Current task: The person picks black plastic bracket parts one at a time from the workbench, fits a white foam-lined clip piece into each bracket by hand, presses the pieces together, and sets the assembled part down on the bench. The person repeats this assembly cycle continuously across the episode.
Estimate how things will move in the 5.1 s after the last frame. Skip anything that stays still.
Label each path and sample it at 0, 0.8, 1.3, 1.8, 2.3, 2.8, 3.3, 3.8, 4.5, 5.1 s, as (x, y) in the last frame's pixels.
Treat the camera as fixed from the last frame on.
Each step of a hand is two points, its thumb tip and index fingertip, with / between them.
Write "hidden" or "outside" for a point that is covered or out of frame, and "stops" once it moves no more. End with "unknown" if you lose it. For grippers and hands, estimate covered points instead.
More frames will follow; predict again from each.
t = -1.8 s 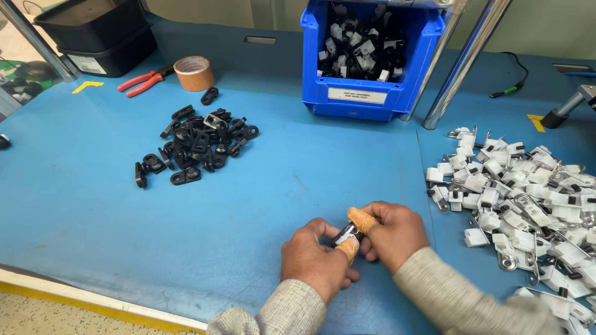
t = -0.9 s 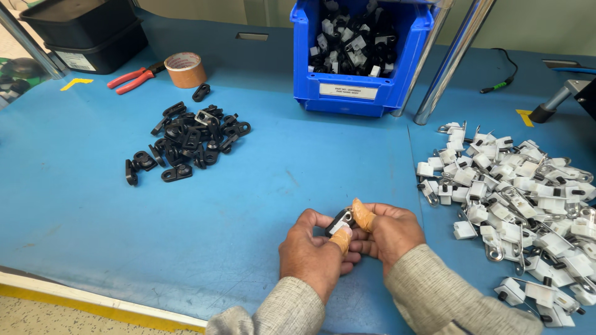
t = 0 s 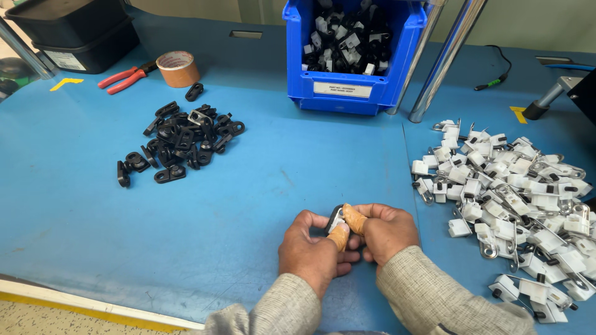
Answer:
black bracket with white clip: (336, 221) (339, 217) (338, 218) (368, 106) hidden hidden hidden hidden hidden hidden
pile of black plastic brackets: (182, 141) (182, 141) (182, 141) (182, 141) (200, 147) (230, 173) (174, 166) (250, 187) (212, 176) (212, 176)
left hand: (342, 222)/(334, 226) (337, 224)/(335, 223) (337, 229)/(332, 221) (267, 208)/(264, 203) (210, 110)/(194, 84) (272, 164)/(269, 143) (311, 194)/(304, 167) (197, 148)/(185, 124) (267, 137)/(259, 108) (361, 257)/(368, 223)
right hand: (363, 227)/(348, 217) (361, 216)/(352, 198) (359, 217)/(350, 209) (363, 110)/(363, 100) (338, 269)/(338, 254) (349, 267)/(357, 251) (327, 223)/(338, 183) (324, 268)/(323, 239) (359, 261)/(370, 233) (400, 246)/(392, 242)

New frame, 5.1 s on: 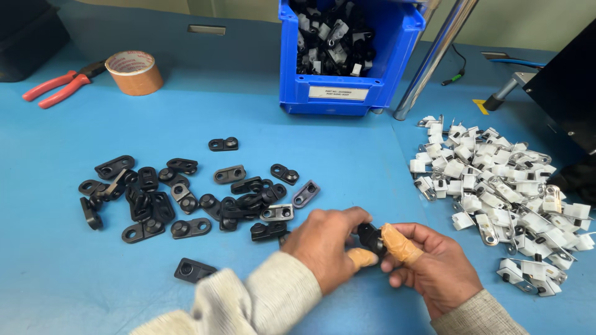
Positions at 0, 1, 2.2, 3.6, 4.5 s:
black plastic bracket: (371, 238) (358, 240) (369, 258) (373, 263) (368, 242)
white clip with metal tab: hidden hidden (413, 229) (387, 218) (376, 236)
left hand: (369, 259)/(369, 224) (356, 232)/(349, 226) (375, 262)/(369, 250) (367, 254)/(355, 251) (365, 253)/(354, 255)
right hand: (394, 239)/(383, 235) (375, 229)/(360, 228) (418, 244)/(412, 225) (384, 229)/(389, 199) (389, 255)/(386, 223)

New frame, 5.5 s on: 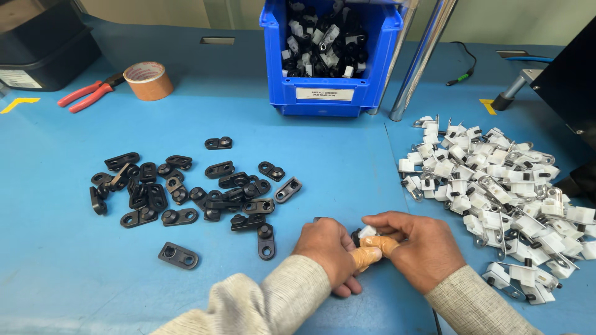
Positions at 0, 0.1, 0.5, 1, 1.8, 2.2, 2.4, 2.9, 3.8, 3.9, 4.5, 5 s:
black plastic bracket: (359, 237) (359, 237) (365, 248) (360, 247) (358, 235) (360, 241) (355, 236) (355, 238) (364, 236) (363, 239) (371, 224) (370, 214)
white clip with metal tab: (367, 233) (366, 231) (365, 228) (362, 228) (357, 232) (358, 240) (354, 236) (351, 235) (363, 240) (363, 243) (372, 223) (371, 214)
left hand: (367, 257)/(353, 260) (363, 255)/(353, 256) (354, 237)/(354, 250) (357, 244)/(347, 230) (368, 251)/(357, 221) (365, 256)/(357, 234) (364, 253)/(358, 227) (362, 245)/(352, 229) (373, 239)/(366, 233) (378, 242)/(368, 237) (370, 224)/(363, 233) (371, 218)/(369, 226)
right hand: (371, 240)/(366, 218) (375, 239)/(366, 219) (371, 235)/(364, 219) (366, 235)/(365, 217) (373, 235)/(369, 236) (377, 243)/(368, 237) (378, 261)/(369, 242) (382, 249)/(369, 240) (386, 232)/(380, 232) (387, 236)/(380, 230) (391, 220)/(381, 227) (395, 225)/(383, 215)

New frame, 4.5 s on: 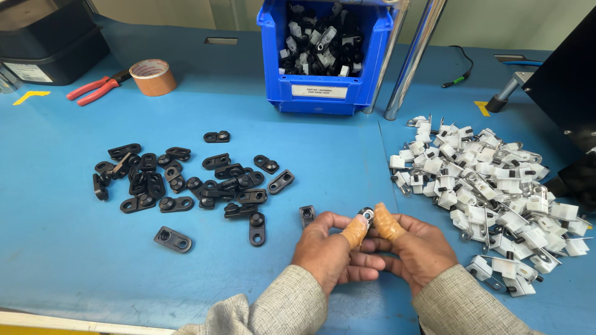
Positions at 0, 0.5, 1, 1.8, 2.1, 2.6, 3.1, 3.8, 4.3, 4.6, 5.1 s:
black plastic bracket: (364, 221) (364, 211) (358, 204) (360, 224) (360, 221) (366, 221) (350, 229) hidden hidden hidden hidden
white clip with metal tab: (365, 220) (365, 211) (358, 204) (364, 224) (360, 221) (372, 220) (356, 226) hidden hidden hidden hidden
black plastic bracket: (307, 216) (307, 216) (307, 216) (307, 216) (307, 216) (307, 216) (307, 216) (312, 221) (326, 231) (329, 237) (331, 238)
white clip with metal tab: hidden hidden hidden hidden hidden hidden hidden hidden hidden (472, 267) (407, 232)
left hand: (362, 220)/(356, 229) (364, 214)/(362, 222) (359, 210)/(357, 216) (367, 227)/(358, 231) (358, 220)/(356, 230) (374, 238)/(355, 213) (350, 241)/(339, 221) (317, 222)/(305, 209) (324, 234)/(319, 220) (325, 235)/(321, 224) (329, 236)/(320, 230)
right hand: (385, 218)/(375, 225) (388, 223)/(377, 213) (380, 228)/(367, 209) (377, 213)/(372, 212) (378, 238)/(367, 219) (389, 222)/(379, 212) (370, 218)/(359, 218) (498, 241)/(504, 223) (477, 285)/(480, 274) (480, 286)/(489, 250) (404, 248)/(417, 220)

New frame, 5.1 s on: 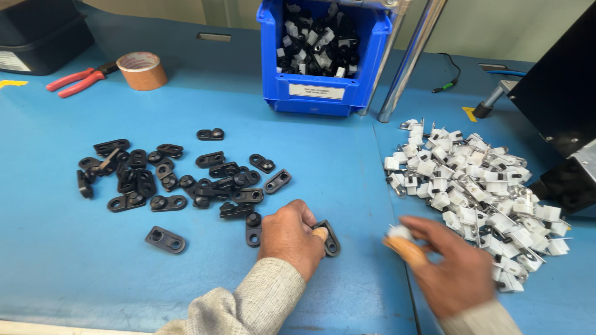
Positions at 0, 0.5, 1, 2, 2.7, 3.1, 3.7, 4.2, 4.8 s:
black plastic bracket: (327, 238) (332, 240) (336, 239) (333, 231) (326, 223) (327, 229) (325, 223) (332, 236) (330, 227)
white clip with metal tab: (399, 233) (363, 221) (341, 228) (338, 222) (331, 213) (332, 216) (323, 219) (330, 233) (326, 227)
left hand: (322, 237)/(313, 230) (325, 232)/(315, 237) (325, 239)/(323, 248) (347, 240)/(322, 252) (325, 230)/(317, 216) (326, 233)/(324, 215) (331, 237)/(317, 209) (336, 245)/(330, 219) (332, 244)/(330, 216)
right hand: (395, 248)/(408, 221) (363, 232)/(368, 213) (348, 241)/(347, 220) (347, 233)/(336, 213) (337, 222)/(332, 199) (337, 223)/(334, 213) (338, 217)/(334, 222) (342, 230)/(339, 234) (348, 248)/(345, 235)

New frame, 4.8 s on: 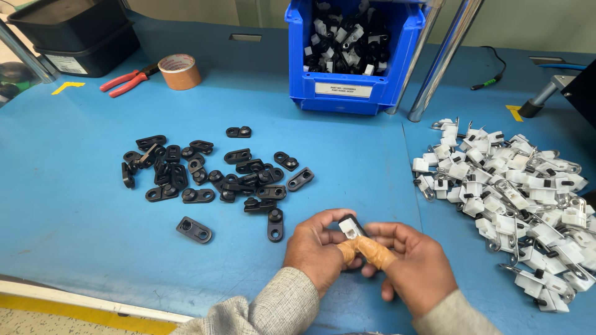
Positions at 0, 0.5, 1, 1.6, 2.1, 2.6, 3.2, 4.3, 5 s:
black plastic bracket: (352, 228) (341, 229) (352, 227) (355, 213) (346, 210) (345, 208) (346, 215) (348, 222) (343, 207)
white clip with metal tab: (349, 228) (339, 226) (355, 231) (356, 211) (346, 209) (345, 207) (348, 215) (350, 223) (344, 206)
left hand: (355, 245)/(353, 217) (344, 243)/(336, 218) (361, 234)/(351, 224) (351, 217)/(352, 224) (348, 217)/(346, 221) (350, 216)/(344, 218) (352, 227)/(344, 229) (355, 232)/(345, 232) (348, 209)/(340, 214)
right hand: (371, 250)/(368, 237) (361, 231)/(355, 232) (366, 212)/(360, 218) (371, 215)/(365, 218) (366, 209)/(357, 213) (367, 212)/(355, 207) (371, 211)/(357, 207) (354, 192)/(350, 209) (358, 234)/(352, 213)

